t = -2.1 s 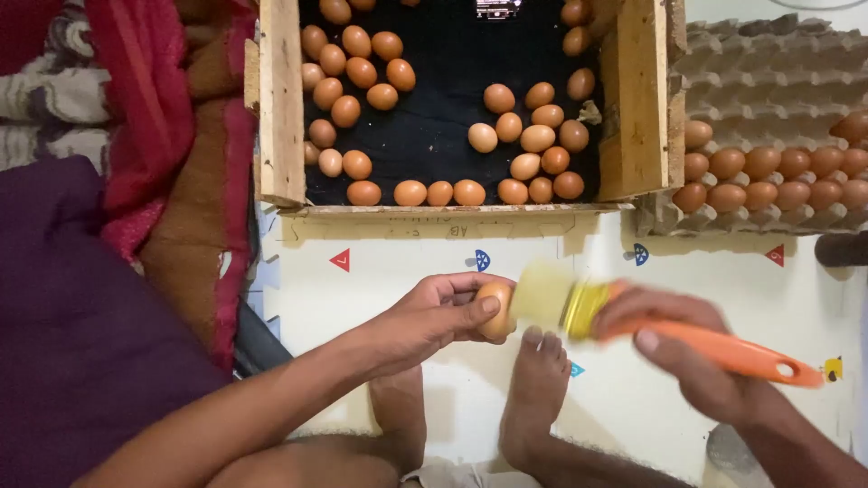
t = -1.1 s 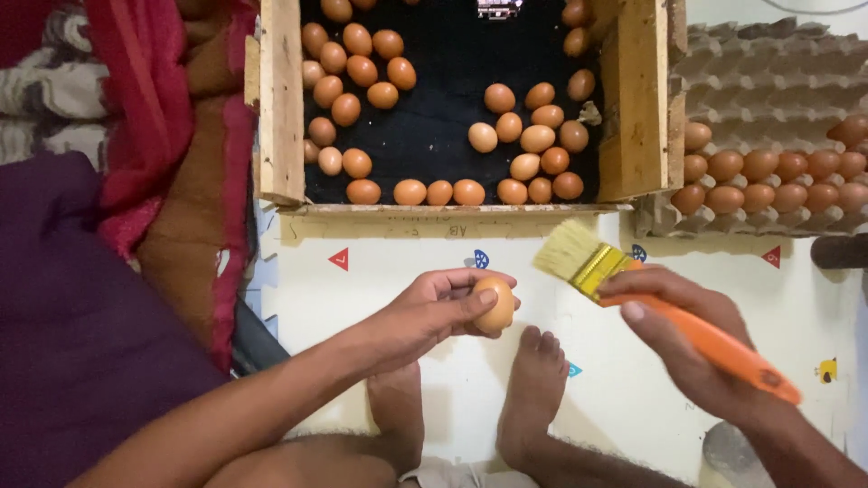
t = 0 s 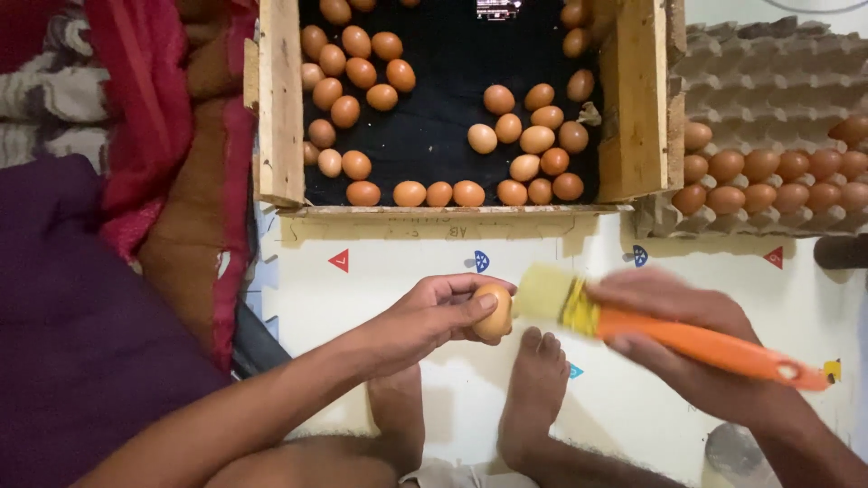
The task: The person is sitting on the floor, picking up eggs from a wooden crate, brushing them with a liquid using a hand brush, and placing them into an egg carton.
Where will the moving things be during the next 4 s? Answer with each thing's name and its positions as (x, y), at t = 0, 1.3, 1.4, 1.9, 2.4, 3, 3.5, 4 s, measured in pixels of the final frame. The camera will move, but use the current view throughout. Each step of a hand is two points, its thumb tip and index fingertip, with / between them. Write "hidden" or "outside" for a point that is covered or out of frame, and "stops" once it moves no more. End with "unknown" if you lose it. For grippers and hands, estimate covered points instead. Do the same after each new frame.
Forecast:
brown egg: (492, 310) (507, 314) (504, 304) (505, 318) (508, 323) stops
orange-handled paintbrush: (667, 335) (668, 319) (684, 323) (687, 331) (693, 332) (694, 330) (699, 323) (685, 330)
left hand: (490, 302)/(511, 295) (492, 308)/(516, 286) (489, 296)/(509, 279) (498, 320)/(520, 305) (499, 333)/(519, 303) stops
right hand: (615, 346)/(593, 295) (620, 305)/(610, 278) (648, 319)/(604, 303) (642, 327)/(601, 311) (648, 326)/(603, 317) (647, 326)/(611, 310) (655, 317)/(624, 297) (626, 319)/(608, 291)

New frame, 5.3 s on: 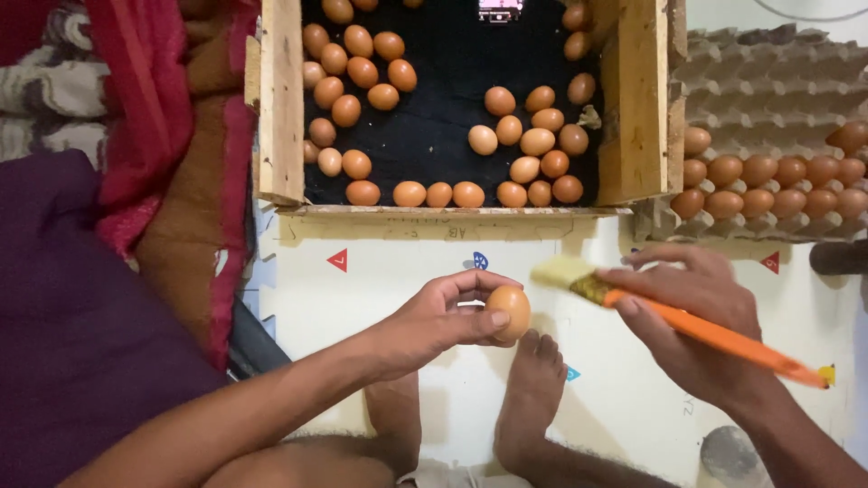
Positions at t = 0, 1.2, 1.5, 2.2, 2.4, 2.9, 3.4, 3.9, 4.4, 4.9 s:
brown egg: (507, 312) (503, 314) (505, 317) (508, 322) (511, 329) (516, 318) stops
orange-handled paintbrush: (674, 320) (691, 320) (678, 323) (697, 330) (684, 325) (686, 319) (684, 322) (677, 341) (683, 337) (684, 343)
left hand: (501, 318)/(517, 294) (505, 331)/(519, 301) (507, 341)/(522, 306) (509, 347)/(526, 310) (511, 352)/(529, 315) (507, 331)/(526, 296) (508, 340)/(524, 305) stops
right hand: (623, 307)/(604, 281) (643, 315)/(606, 307) (616, 320)/(596, 309) (647, 326)/(612, 313) (625, 310)/(613, 285) (631, 303)/(622, 277) (633, 300)/(620, 277) (618, 332)/(603, 308) (627, 330)/(607, 302) (623, 346)/(598, 325)

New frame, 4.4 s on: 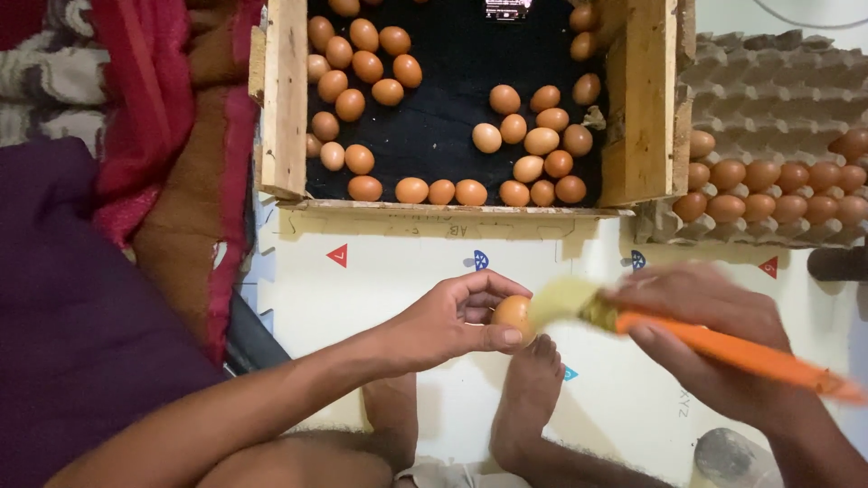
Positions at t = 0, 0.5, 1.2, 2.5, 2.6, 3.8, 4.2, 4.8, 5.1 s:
brown egg: (513, 321) (515, 320) (517, 326) (519, 324) (518, 321) (519, 321) (508, 301) (504, 285) (518, 271)
orange-handled paintbrush: (689, 339) (689, 345) (699, 345) (686, 327) (705, 332) (687, 308) (703, 289) (677, 293) (652, 299)
left hand: (511, 340)/(525, 302) (511, 340)/(525, 304) (514, 342)/(527, 308) (515, 342)/(529, 307) (513, 339)/(529, 303) (517, 342)/(527, 301) (504, 315)/(515, 278) (504, 292)/(512, 254) (515, 282)/(527, 253)
right hand: (632, 331)/(613, 303) (628, 347)/(602, 326) (636, 336)/(617, 313) (636, 319)/(621, 294) (662, 326)/(625, 313) (647, 290)/(603, 293) (685, 267)/(648, 294) (653, 278)/(606, 278) (627, 282)/(572, 288)

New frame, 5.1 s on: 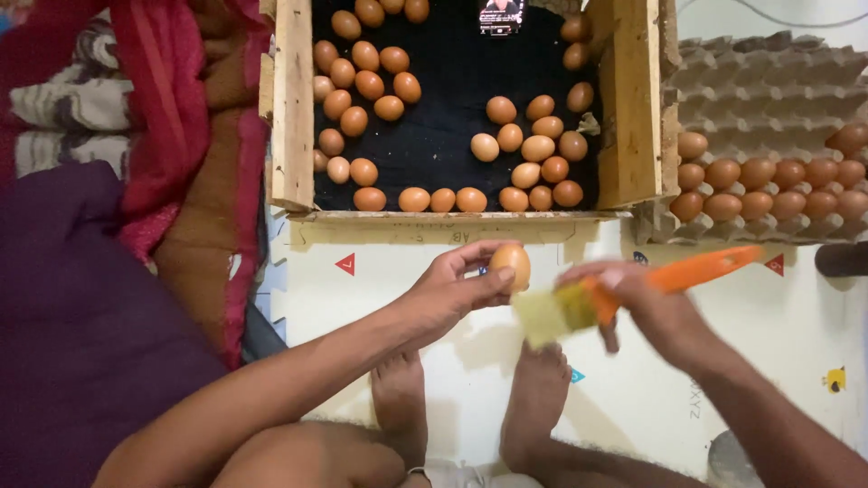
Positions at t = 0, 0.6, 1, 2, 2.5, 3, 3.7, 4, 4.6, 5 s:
brown egg: (510, 267) (513, 280) (493, 273) (503, 274) (495, 267) (501, 275) (509, 286) (508, 289) (513, 299) (510, 292)
orange-handled paintbrush: (637, 287) (637, 304) (628, 290) (650, 276) (630, 305) (644, 301) (632, 338) (637, 330) (692, 328) (673, 340)
left hand: (507, 276)/(519, 251) (513, 293)/(523, 255) (509, 284)/(520, 256) (500, 277)/(510, 262) (492, 270)/(499, 253) (497, 269)/(512, 266) (505, 280)/(523, 280) (503, 280)/(523, 282) (505, 285)/(525, 292) (504, 282)/(526, 277)
right hand: (612, 271)/(563, 281) (608, 296)/(564, 281) (607, 276)/(560, 286) (620, 262)/(584, 236) (613, 303)/(562, 273) (610, 300)/(578, 279) (589, 348)/(557, 323) (600, 340)/(571, 309) (655, 337)/(620, 321) (630, 362)/(602, 349)

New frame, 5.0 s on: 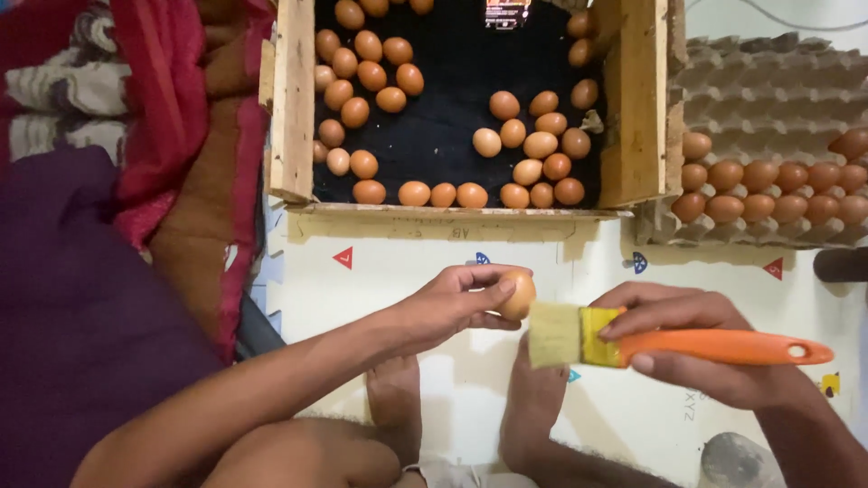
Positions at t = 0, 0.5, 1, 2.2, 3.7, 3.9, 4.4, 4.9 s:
orange-handled paintbrush: (678, 346) (643, 309) (683, 299) (655, 295) (670, 332) (676, 321) (657, 321) (677, 330)
right hand: (634, 367)/(606, 353) (618, 321)/(587, 292) (652, 310)/(631, 285) (613, 304)/(598, 285) (626, 354)/(605, 331) (627, 329)/(617, 302) (611, 332)/(599, 306) (626, 344)/(609, 315)

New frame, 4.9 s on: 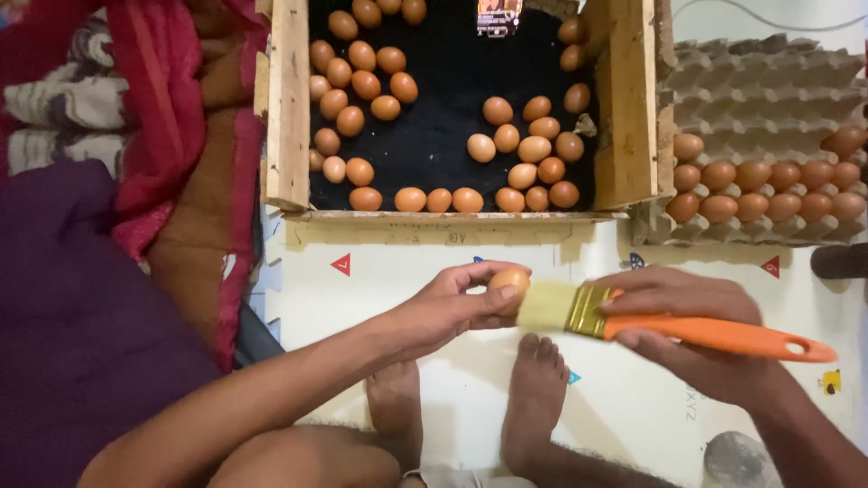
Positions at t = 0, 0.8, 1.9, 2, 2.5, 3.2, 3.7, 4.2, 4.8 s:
brown egg: (509, 290) (508, 290) (516, 304) (520, 309) (513, 300) (510, 292) (518, 304) (558, 319) (861, 179)
orange-handled paintbrush: (673, 328) (654, 295) (669, 302) (658, 286) (676, 301) (669, 296) (672, 278) (605, 319) outside
left hand: (510, 292)/(528, 278) (500, 284)/(510, 274) (509, 300)/(522, 289) (509, 305)/(528, 294) (508, 301)/(528, 286) (507, 301)/(522, 291) (506, 292)/(527, 299) (547, 282)/(565, 325) (526, 307)/(534, 323)
right hand: (623, 343)/(605, 315) (614, 294)/(610, 268) (626, 315)/(609, 287) (613, 286)/(613, 259) (641, 313)/(618, 290) (627, 311)/(607, 289) (626, 277)/(625, 262) (559, 346)/(546, 292) (853, 186)/(858, 191)

